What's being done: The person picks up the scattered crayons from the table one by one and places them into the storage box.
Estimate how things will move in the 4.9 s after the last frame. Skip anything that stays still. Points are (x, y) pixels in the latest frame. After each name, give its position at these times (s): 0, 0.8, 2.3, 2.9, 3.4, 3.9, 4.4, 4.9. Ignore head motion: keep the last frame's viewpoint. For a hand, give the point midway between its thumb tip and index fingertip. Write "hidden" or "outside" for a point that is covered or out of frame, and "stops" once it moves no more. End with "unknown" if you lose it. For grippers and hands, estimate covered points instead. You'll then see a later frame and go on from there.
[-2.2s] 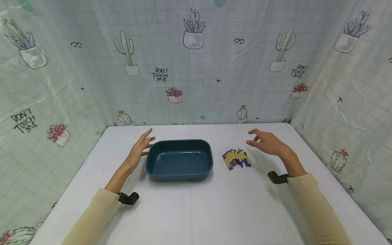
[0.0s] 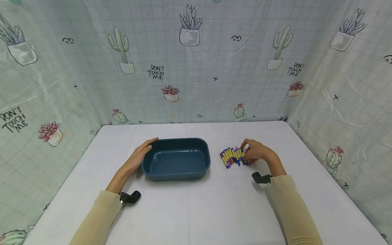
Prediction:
blue crayon with yellow wrapper: (243, 154) (242, 151) (209, 137) (193, 141) (181, 148) (175, 156) (173, 161) (170, 164)
right hand: (241, 154) (239, 149) (205, 136) (189, 140) (176, 147) (169, 154) (166, 160) (164, 164)

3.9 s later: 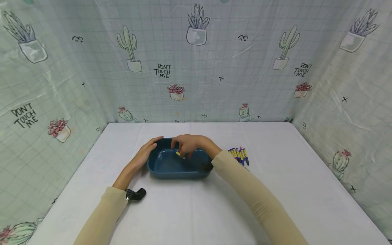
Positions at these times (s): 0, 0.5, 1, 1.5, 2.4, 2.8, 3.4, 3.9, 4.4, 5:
blue crayon with yellow wrapper: (179, 154) (178, 160) (175, 163) (177, 167) (179, 171) stops
right hand: (174, 153) (171, 159) (169, 162) (172, 167) (176, 159) (196, 146) (237, 145) (244, 151) (245, 153) (248, 152)

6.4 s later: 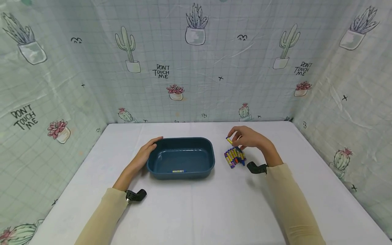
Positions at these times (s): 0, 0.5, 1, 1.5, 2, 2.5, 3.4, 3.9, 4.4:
black crayon with yellow wrapper: (233, 144) (218, 139) (201, 141) (187, 148) (178, 157) (176, 166) (177, 169) stops
right hand: (229, 141) (212, 136) (196, 139) (181, 147) (173, 157) (170, 165) (184, 153) (218, 144) (235, 142)

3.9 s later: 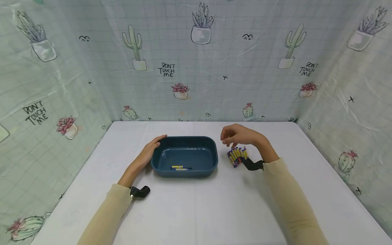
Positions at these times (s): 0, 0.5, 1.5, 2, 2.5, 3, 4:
pink crayon with yellow wrapper: hidden (246, 154) (246, 154) (247, 153) (248, 153) (248, 151) (243, 147)
right hand: (222, 143) (239, 142) (244, 151) (245, 151) (245, 151) (245, 149) (240, 145)

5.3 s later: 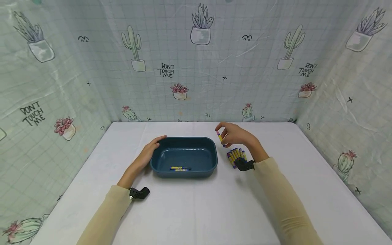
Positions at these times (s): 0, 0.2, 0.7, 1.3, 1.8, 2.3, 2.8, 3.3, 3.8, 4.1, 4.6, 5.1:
pink crayon with yellow wrapper: (221, 139) (218, 137) (207, 139) (189, 145) (182, 156) (182, 161) (183, 165) stops
right hand: (217, 138) (214, 136) (203, 138) (186, 147) (179, 156) (179, 161) (181, 164) (185, 157) (198, 146) (209, 143) (233, 145) (243, 151)

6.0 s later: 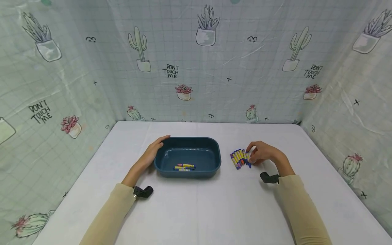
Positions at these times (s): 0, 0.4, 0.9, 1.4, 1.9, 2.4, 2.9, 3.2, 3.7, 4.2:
indigo crayon with yellow wrapper: (248, 159) (248, 158) (249, 157) (246, 151) (230, 140) (199, 142) (187, 154) (186, 157) (185, 162) (185, 162)
right hand: (247, 157) (246, 156) (247, 152) (244, 148) (226, 138) (195, 141) (182, 153) (181, 156) (182, 161) (183, 161)

